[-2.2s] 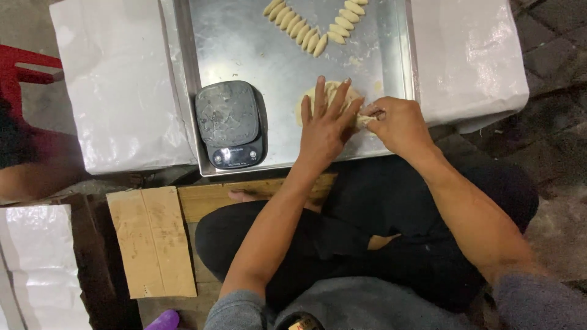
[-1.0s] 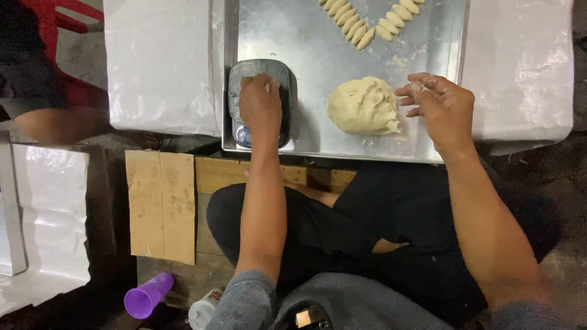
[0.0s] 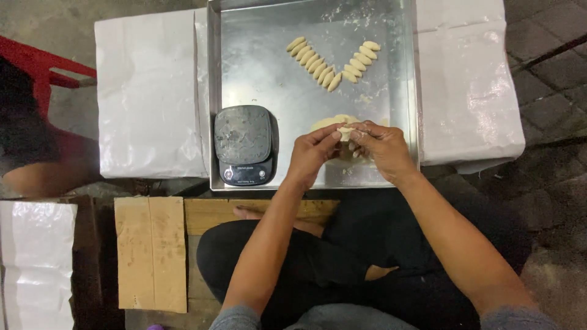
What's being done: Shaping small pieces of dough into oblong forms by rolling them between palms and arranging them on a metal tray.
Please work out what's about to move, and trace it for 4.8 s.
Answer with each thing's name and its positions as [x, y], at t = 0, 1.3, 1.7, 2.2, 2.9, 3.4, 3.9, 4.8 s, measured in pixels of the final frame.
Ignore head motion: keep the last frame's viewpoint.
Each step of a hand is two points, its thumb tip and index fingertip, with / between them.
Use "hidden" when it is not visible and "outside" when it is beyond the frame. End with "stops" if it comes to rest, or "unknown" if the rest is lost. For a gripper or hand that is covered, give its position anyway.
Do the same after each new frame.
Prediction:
left hand: [341, 132]/[342, 127] [308, 167]/[319, 141] [313, 204]/[309, 151] [300, 164]/[317, 139] [274, 150]/[309, 123] [292, 164]/[307, 126] [275, 160]/[298, 119] [297, 145]/[312, 122]
right hand: [351, 133]/[350, 128] [308, 154]/[328, 117] [308, 174]/[319, 119] [299, 176]/[309, 123] [315, 161]/[311, 106] [315, 143]/[316, 100] [332, 123]/[336, 83] [353, 97]/[362, 71]

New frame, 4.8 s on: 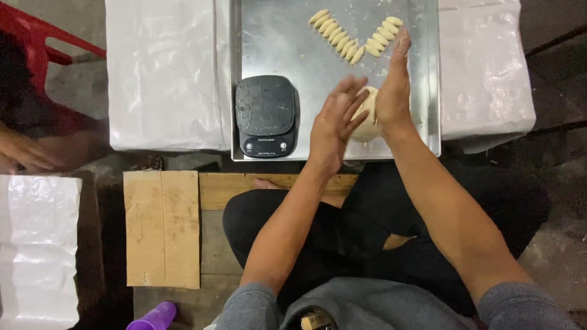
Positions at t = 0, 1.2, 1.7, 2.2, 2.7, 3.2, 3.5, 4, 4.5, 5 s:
large dough lump: [364, 114] [364, 114] [364, 114] [364, 114] [364, 114] [370, 96] [364, 105] [401, 99] [409, 93] [365, 109]
small dough piece: hidden [382, 65] [389, 45] [396, 26] [401, 10] stops
left hand: [342, 98]/[352, 79] [348, 94]/[342, 82] [342, 91]/[341, 83] [345, 90]/[346, 83] [333, 92]/[329, 82] [339, 139]/[326, 124] [357, 157]/[339, 148] [365, 155]/[342, 149] [366, 150]/[348, 149] [344, 86]/[341, 96]
right hand: [405, 48]/[405, 29] [390, 72]/[389, 60] unknown

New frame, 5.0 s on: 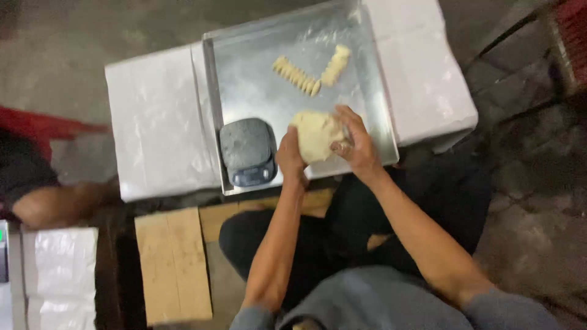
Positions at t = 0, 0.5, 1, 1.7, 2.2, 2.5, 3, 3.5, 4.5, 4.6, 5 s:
large dough lump: [318, 136] [329, 147] [338, 120] [329, 134] [328, 131] [327, 133] stops
small dough piece: hidden hidden hidden hidden hidden [344, 131] [348, 126] [343, 130] [287, 124] [282, 124] [257, 132]
left hand: [295, 121]/[299, 127] [317, 129]/[318, 125] [304, 122]/[294, 104] [331, 115]/[323, 114] [346, 140]/[329, 114] [346, 140]/[333, 112] [345, 135]/[325, 101] [340, 136]/[335, 130] [312, 131]/[309, 125] [282, 129]/[282, 125] [255, 133]/[251, 135]
right hand: [326, 142]/[338, 107] [345, 116]/[323, 123] [335, 117]/[346, 104] [341, 129]/[342, 118] [342, 124]/[340, 116] [345, 126]/[344, 120] [356, 122]/[354, 117] [342, 132]/[348, 124] [340, 127]/[340, 122] [340, 134]/[338, 123] [337, 148]/[332, 126]

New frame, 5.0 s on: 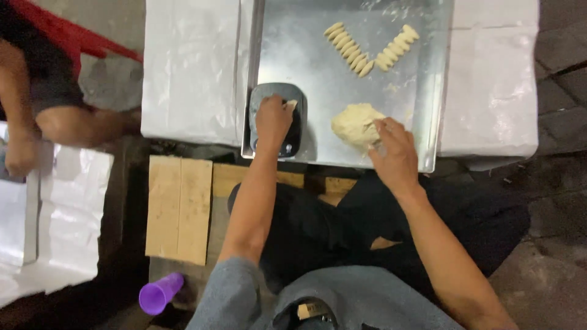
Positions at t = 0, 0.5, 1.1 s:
small dough piece: [291, 106] [324, 112] [377, 122]
left hand: [288, 107]/[284, 108] [350, 122]/[349, 112] [371, 117]/[377, 122]
right hand: [373, 148]/[375, 123] [373, 154]/[379, 133] [381, 127]/[380, 112]

